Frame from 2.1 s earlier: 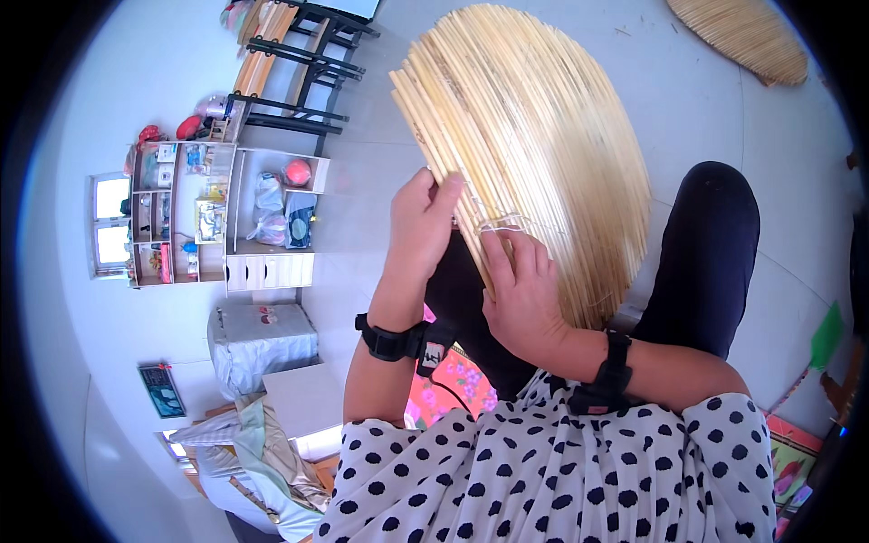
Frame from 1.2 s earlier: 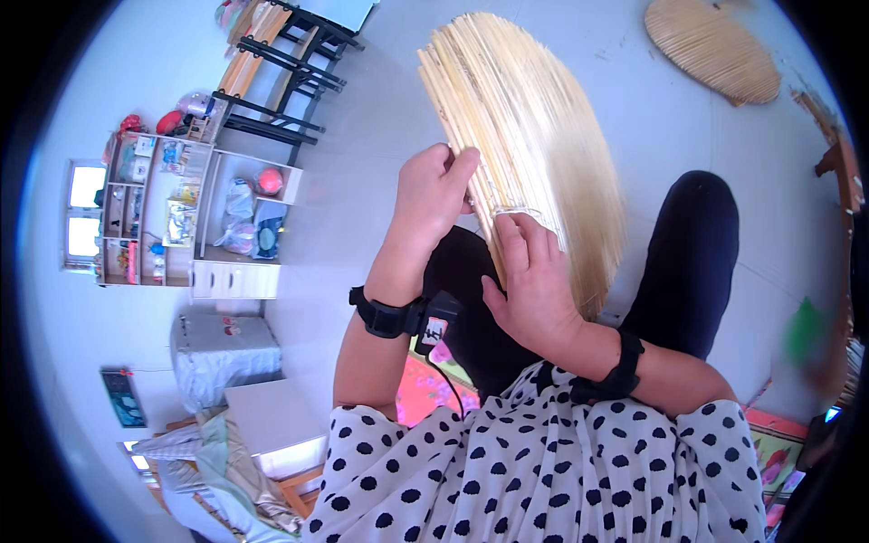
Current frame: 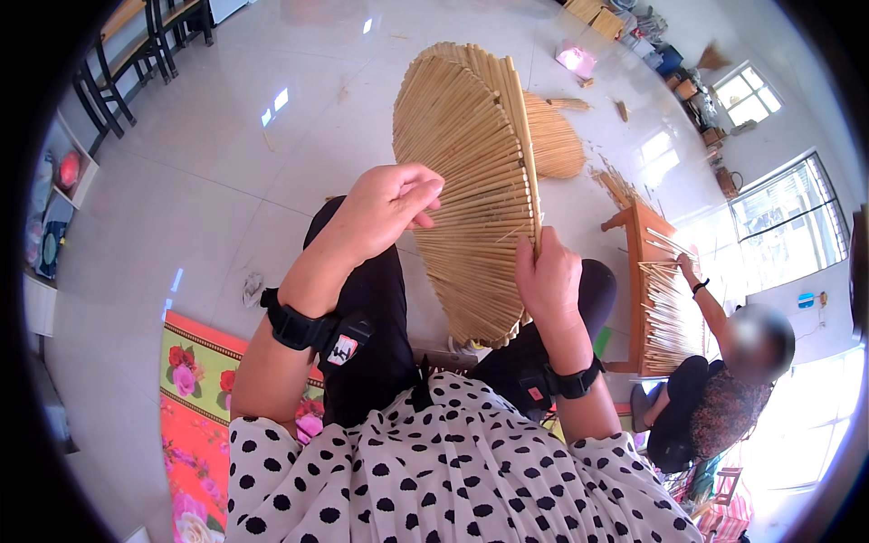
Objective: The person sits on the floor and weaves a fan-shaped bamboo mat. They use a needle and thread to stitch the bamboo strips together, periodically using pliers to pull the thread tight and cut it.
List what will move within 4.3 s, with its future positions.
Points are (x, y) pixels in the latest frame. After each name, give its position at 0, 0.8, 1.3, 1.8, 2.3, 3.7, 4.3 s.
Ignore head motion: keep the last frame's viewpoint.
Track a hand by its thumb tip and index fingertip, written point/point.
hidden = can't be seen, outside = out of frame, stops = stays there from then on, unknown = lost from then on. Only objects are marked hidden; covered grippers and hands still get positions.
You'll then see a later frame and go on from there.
round bamboo strip mat: (468, 193) (474, 197) (498, 195) (496, 191) (473, 200) (471, 194) (469, 188)
red-handled pliers: hidden hidden (297, 420) (283, 414) (289, 403) (445, 272) (454, 259)
left hand: (438, 181)/(442, 188) (201, 291)/(206, 291) (278, 392)/(272, 391) (295, 414)/(278, 422) (281, 398)/(284, 402) (432, 287)/(422, 292) (440, 272)/(430, 276)
right hand: (521, 240)/(537, 250) (550, 215)/(557, 228) (584, 199)/(584, 207) (580, 205)/(582, 212) (533, 232)/(547, 250) (510, 270)/(523, 268) (504, 269)/(518, 267)

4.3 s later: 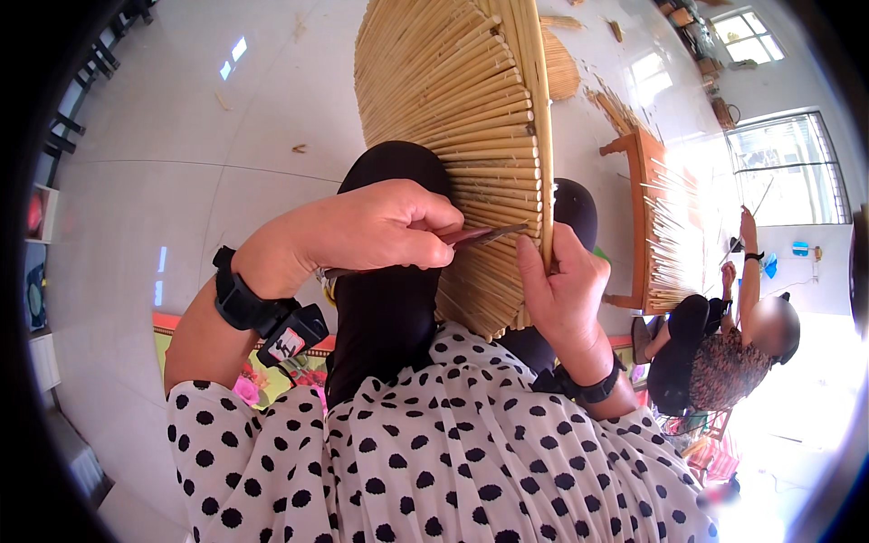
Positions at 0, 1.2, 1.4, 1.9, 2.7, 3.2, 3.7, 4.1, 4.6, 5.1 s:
round bamboo strip mat: (468, 136) (498, 146) (493, 142) (487, 141) (481, 144) (486, 135) (487, 136) (489, 133) (486, 137) (497, 155)
red-handled pliers: (459, 239) (367, 290) (340, 309) (277, 395) hidden hidden hidden hidden hidden hidden
needle with white thread: (524, 227) (436, 259) (434, 296) hidden hidden (523, 225) (521, 230) (524, 225) (524, 229) (424, 252)
left hand: (443, 261)/(430, 261) (348, 324)/(322, 306) (321, 342)/(299, 332) (286, 394)/(280, 402) (499, 239)/(501, 212) (514, 236)/(515, 227) (500, 234)/(501, 233) (499, 233)/(501, 231) (498, 235)/(501, 234) (393, 259)/(394, 258)
right hand: (520, 240)/(535, 236) (580, 205)/(586, 234) (566, 198)/(578, 231) (541, 207)/(558, 235) (534, 220)/(551, 236) (544, 222)/(556, 234) (547, 226)/(557, 236) (549, 225)/(560, 239) (546, 218)/(562, 239) (548, 235)/(562, 228)

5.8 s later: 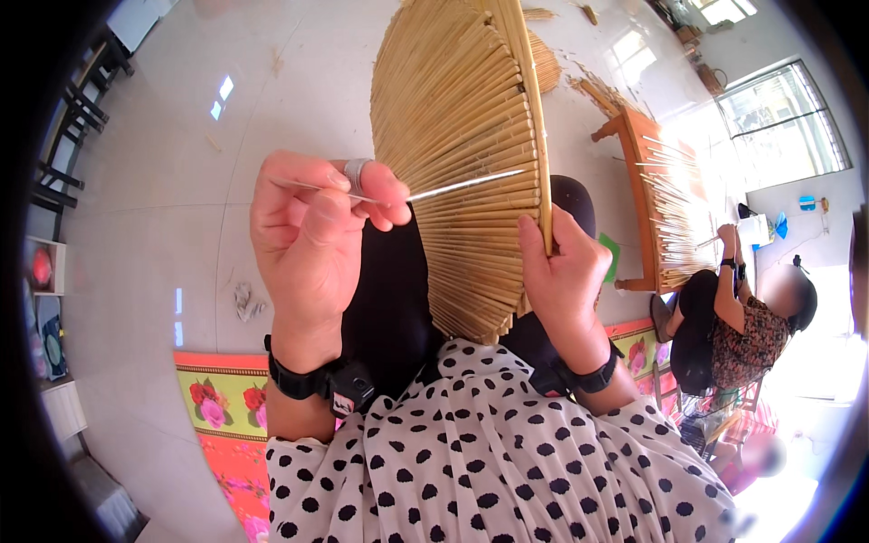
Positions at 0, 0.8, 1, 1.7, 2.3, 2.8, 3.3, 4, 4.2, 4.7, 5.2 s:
round bamboo strip mat: (468, 156) (431, 122) (431, 120) (440, 136) (441, 136) (439, 136) (420, 126) (350, 146) (346, 149) stops
needle with white thread: (356, 197) (455, 175) (459, 165) (472, 167) (472, 166) (471, 166) (439, 175) (326, 243) (316, 251) (309, 267) (330, 252)
left hand: (329, 204)/(335, 180) (433, 181)/(423, 181) (438, 186)/(430, 183) (435, 193)/(446, 178) (435, 186)/(444, 172) (434, 186)/(443, 172) (402, 187)/(416, 178) (295, 260)/(309, 241) (295, 267)/(303, 247) (283, 282)/(294, 261) (308, 263)/(313, 242)
right hand: (523, 219)/(535, 217) (504, 208)/(524, 176) (504, 210)/(521, 174) (506, 210)/(524, 174) (506, 211)/(526, 174) (504, 210)/(523, 174) (481, 221)/(494, 174) (407, 292)/(393, 217) (411, 305)/(387, 226) (406, 305)/(386, 229) (432, 303)/(391, 237)

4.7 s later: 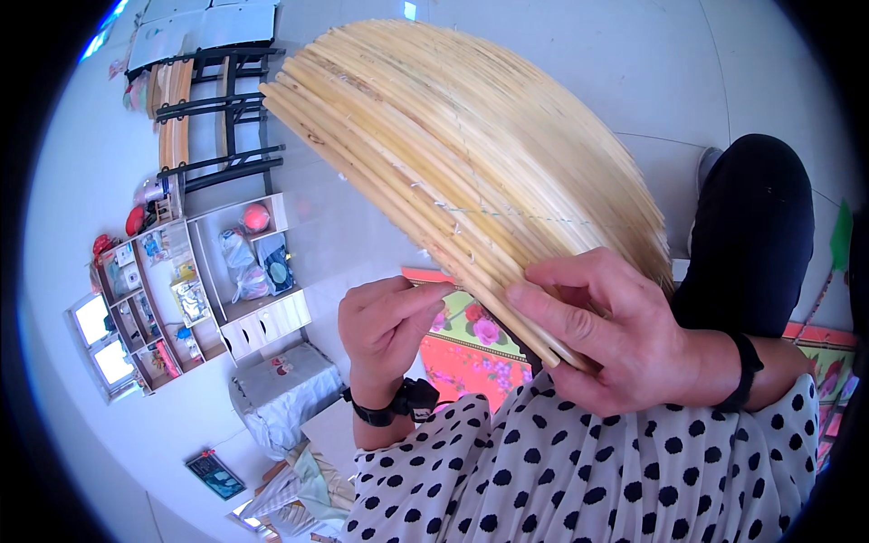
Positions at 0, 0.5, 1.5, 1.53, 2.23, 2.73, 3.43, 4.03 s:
round bamboo strip mat: (475, 170) (474, 157) (486, 151) (484, 151) (494, 152) (533, 155) (566, 118) (496, 131)
needle with white thread: (459, 292) (477, 281) (495, 299) (495, 296) (514, 249) (501, 221) stops
left hand: (439, 299)/(443, 286) (461, 283)/(460, 268) (481, 272)/(480, 266) (480, 272)/(479, 266) (512, 240)/(502, 236) (460, 206)/(445, 180) (541, 307)/(532, 307) (563, 337)/(554, 336)
right hand: (553, 345)/(516, 289) (590, 340)/(531, 287) (581, 343)/(540, 288) (583, 343)/(541, 288) (570, 278)/(601, 237) (596, 221)/(634, 210) (636, 145)/(671, 102) (591, 178)/(636, 189)

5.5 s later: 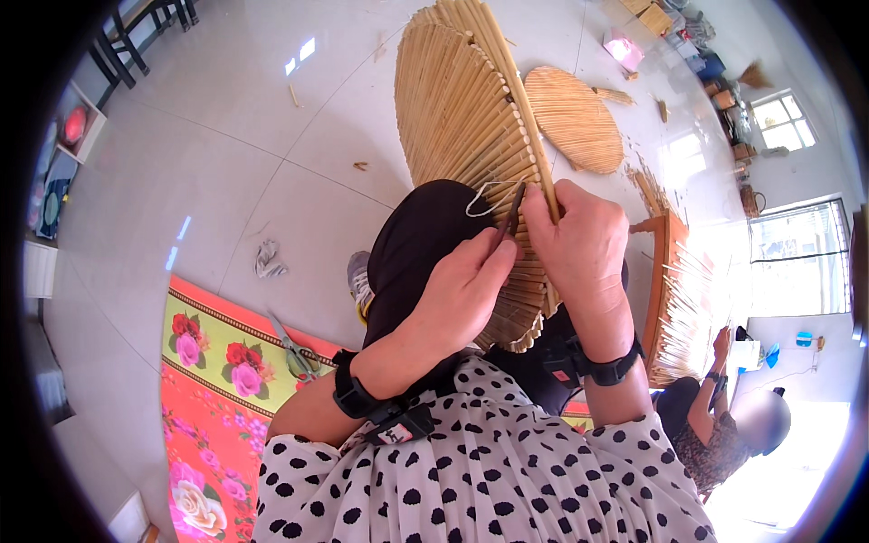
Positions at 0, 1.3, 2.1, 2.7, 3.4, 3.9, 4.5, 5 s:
round bamboo strip mat: hidden (472, 163) (496, 185) (486, 175) (479, 169) (490, 165) (481, 165) (483, 162)
red-handled pliers: (508, 225) (492, 234) (279, 345) hidden hidden hidden hidden hidden
needle with white thread: (494, 190) (486, 201) (508, 229) (498, 233) (486, 240) (403, 204) (405, 182) (505, 223)
left hand: (505, 245)/(517, 256) (503, 269)/(490, 278) (288, 352)/(284, 360) (298, 252)/(286, 225) (468, 256)/(460, 257) (364, 216)/(369, 210) (379, 172)/(391, 155) (490, 212)/(489, 219)

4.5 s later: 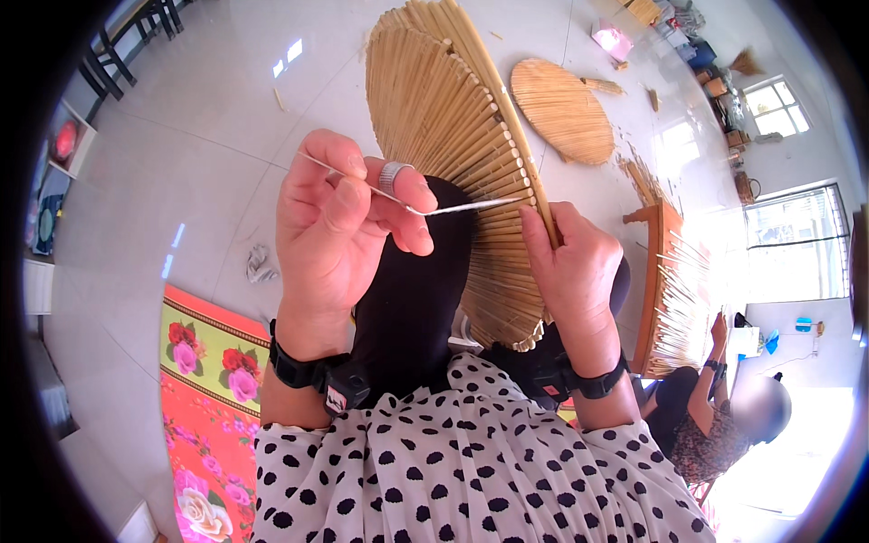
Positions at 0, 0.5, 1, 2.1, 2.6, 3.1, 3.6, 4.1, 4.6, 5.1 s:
round bamboo strip mat: (459, 163) (461, 159) (459, 155) (459, 163) (460, 161) (449, 161) (445, 181) (452, 176) (444, 180) (440, 173)
needle with white thread: (369, 187) (480, 222) (498, 205) (499, 208) (499, 207) (461, 232) (391, 257) (385, 275) (395, 274) (404, 273)
left hand: (340, 180)/(354, 161) (464, 212)/(463, 219) (465, 217)/(483, 202) (467, 226)/(480, 209) (465, 223)/(477, 210) (433, 240)/(450, 231) (374, 261)/(393, 248) (376, 271)/(392, 255) (381, 278)/(407, 252) (389, 279)/(431, 248)
right hand: (523, 208)/(550, 231) (524, 217)/(548, 217) (527, 226)/(547, 210) (527, 221)/(545, 205) (524, 221)/(541, 208) (491, 253)/(512, 239) (475, 306)/(484, 251) (478, 302)/(482, 242) (473, 305)/(474, 250) (482, 303)/(483, 246)

